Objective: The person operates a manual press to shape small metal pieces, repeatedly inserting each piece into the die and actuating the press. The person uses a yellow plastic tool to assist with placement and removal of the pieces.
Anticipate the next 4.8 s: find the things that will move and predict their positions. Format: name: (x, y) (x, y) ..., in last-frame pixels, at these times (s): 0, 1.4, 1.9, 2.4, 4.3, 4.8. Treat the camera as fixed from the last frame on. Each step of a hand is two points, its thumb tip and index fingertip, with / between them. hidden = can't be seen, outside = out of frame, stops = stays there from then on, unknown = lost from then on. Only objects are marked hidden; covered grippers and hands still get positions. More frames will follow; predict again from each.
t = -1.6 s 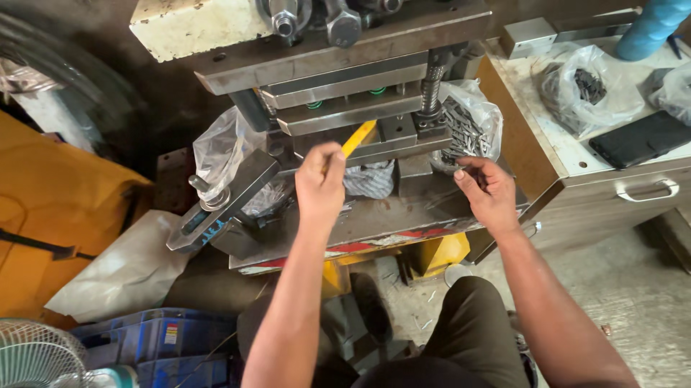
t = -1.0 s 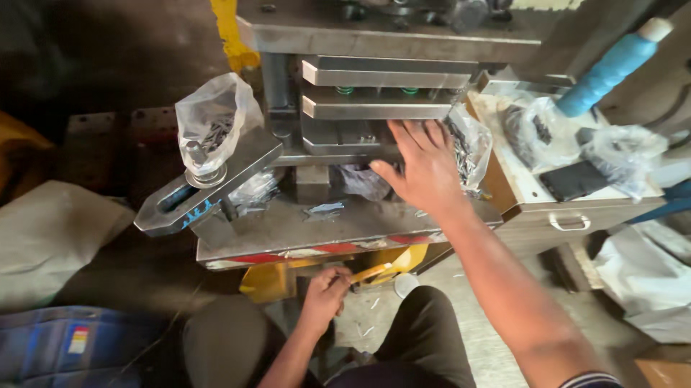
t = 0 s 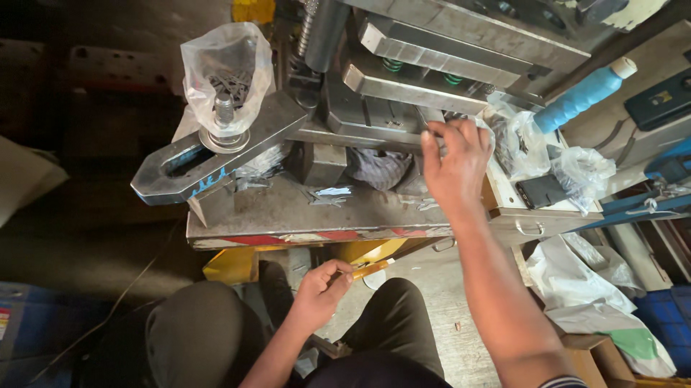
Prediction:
yellow plastic tool with metal tip: (367, 269) (384, 271) (382, 272) (371, 276) hidden hidden
small flat metal strip: hidden hidden hidden hidden (396, 213) (419, 196)
left hand: (351, 278)/(353, 278) (369, 281)/(370, 281) (367, 281)/(369, 279) (352, 287)/(356, 286) unknown
right hand: (426, 137)/(430, 127) (415, 116)/(436, 89) (413, 104)/(434, 72) (399, 126)/(421, 93) (404, 221)/(411, 217) (422, 208)/(419, 198)

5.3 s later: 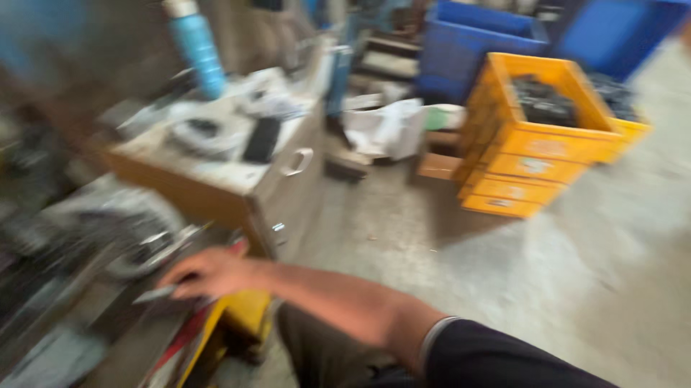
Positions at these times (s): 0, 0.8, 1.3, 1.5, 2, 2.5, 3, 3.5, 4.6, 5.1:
yellow plastic tool with metal tip: hidden (238, 374) hidden hidden hidden hidden hidden hidden outside outside
left hand: (229, 355)/(228, 350) (237, 387)/(241, 384) (247, 371)/(251, 370) (246, 366)/(249, 365) (248, 368)/(248, 366) (255, 364)/(253, 365) (250, 366)/(248, 365) (237, 377)/(235, 373) outside outside
right hand: (165, 303)/(149, 288) (100, 289)/(84, 286) outside (9, 300)/outside (25, 292)/(8, 242) (60, 310)/outside (46, 308)/outside (56, 317)/(2, 253) outside outside

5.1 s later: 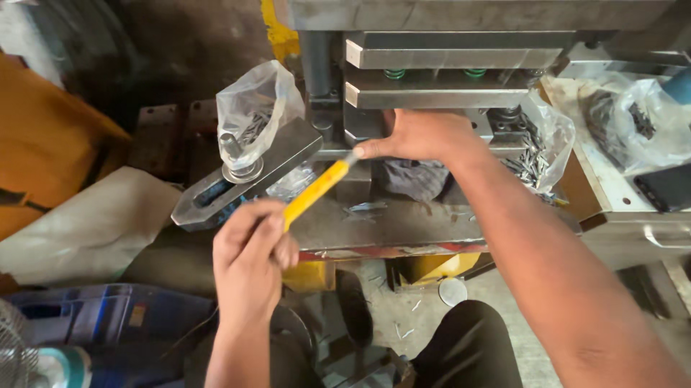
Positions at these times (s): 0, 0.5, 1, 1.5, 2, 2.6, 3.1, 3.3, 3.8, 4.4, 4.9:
yellow plastic tool with metal tip: (314, 191) (356, 122) (354, 126) (339, 124) (368, 128) (376, 127) (349, 123) (330, 127) (343, 187) (331, 157) (330, 154)
left hand: (281, 222)/(288, 216) (334, 128)/(338, 125) (332, 136)/(339, 132) (321, 138)/(327, 131) (349, 137)/(356, 135) (362, 139)/(364, 134) (335, 139)/(339, 134) (314, 151)/(319, 144) (325, 212)/(329, 207) (324, 195)/(325, 178) (335, 196)/(326, 173)
right hand: (360, 157)/(382, 119) (356, 161)/(378, 120) (359, 161)/(375, 100) (371, 161)/(376, 97) (370, 147)/(402, 84) (373, 158)/(396, 86) (380, 160)/(394, 99) (376, 160)/(397, 87) (376, 151)/(397, 100) (400, 105)/(405, 94) (380, 152)/(378, 107)

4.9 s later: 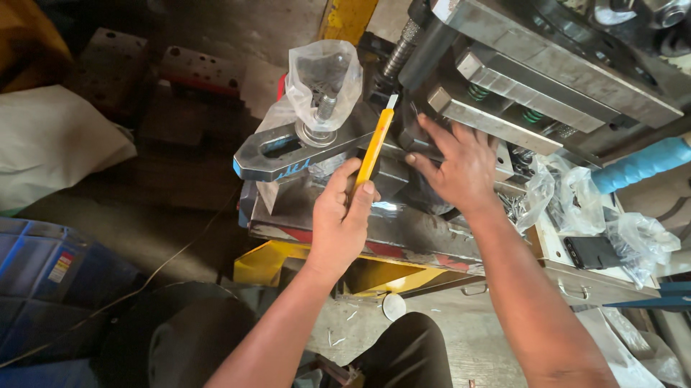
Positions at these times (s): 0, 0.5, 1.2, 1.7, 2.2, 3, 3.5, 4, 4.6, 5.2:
yellow plastic tool with metal tip: (375, 147) (376, 149) (376, 148) (371, 153) (368, 157) (369, 160) (369, 163) (372, 156) (372, 157) (363, 144)
thin metal sliver: hidden hidden (427, 152) (381, 59) hidden hidden hidden hidden hidden hidden
left hand: (369, 187)/(361, 163) (369, 189)/(362, 167) (366, 185)/(362, 166) (361, 186)/(356, 168) (359, 193)/(355, 173) (360, 194)/(354, 173) (360, 196)/(354, 174) (359, 191)/(351, 169) (359, 192)/(353, 169) (351, 180)/(345, 157)
right hand: (409, 159)/(423, 120) (431, 147)/(431, 131) (432, 154)/(435, 143) (394, 94)/(394, 71) (436, 164)/(442, 130) (413, 163)/(434, 116) (427, 160)/(449, 104) (431, 160)/(449, 119) (407, 232)/(408, 223) (354, 216)/(359, 208)

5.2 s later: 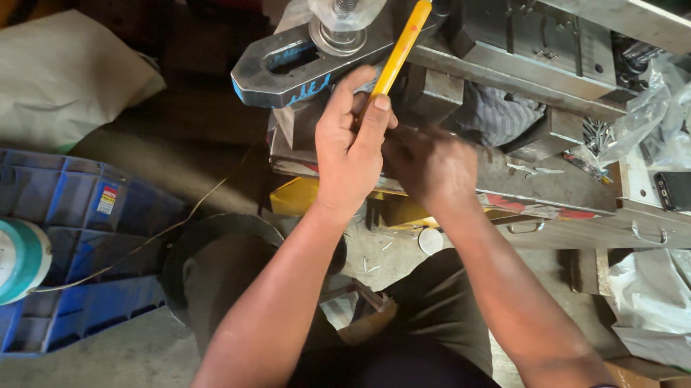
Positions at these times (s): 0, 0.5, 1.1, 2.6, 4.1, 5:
yellow plastic tool with metal tip: (401, 50) (399, 50) (393, 53) (420, 75) (373, 119) (356, 171)
left hand: (384, 100)/(377, 70) (381, 101)/(374, 73) (375, 102)/(367, 74) (402, 121)/(398, 93) (363, 159)/(357, 133) (360, 192)/(364, 181)
right hand: (388, 146)/(395, 136) (382, 155)/(387, 134) (373, 159)/(384, 153) (504, 39)/outside (482, 155)/(510, 120) (488, 166)/(487, 172)

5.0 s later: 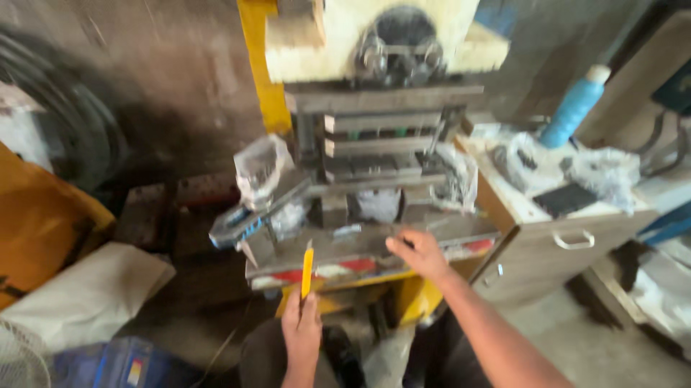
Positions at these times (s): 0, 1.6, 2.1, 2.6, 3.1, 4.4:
yellow plastic tool with metal tip: (307, 272) hidden hidden (313, 238) (333, 179) (330, 184)
right hand: (378, 237)/(387, 242) (362, 215)/(369, 219) (376, 218)/(378, 219) (378, 229)/(375, 224) (387, 257)/(393, 256) (387, 261)/(395, 259)

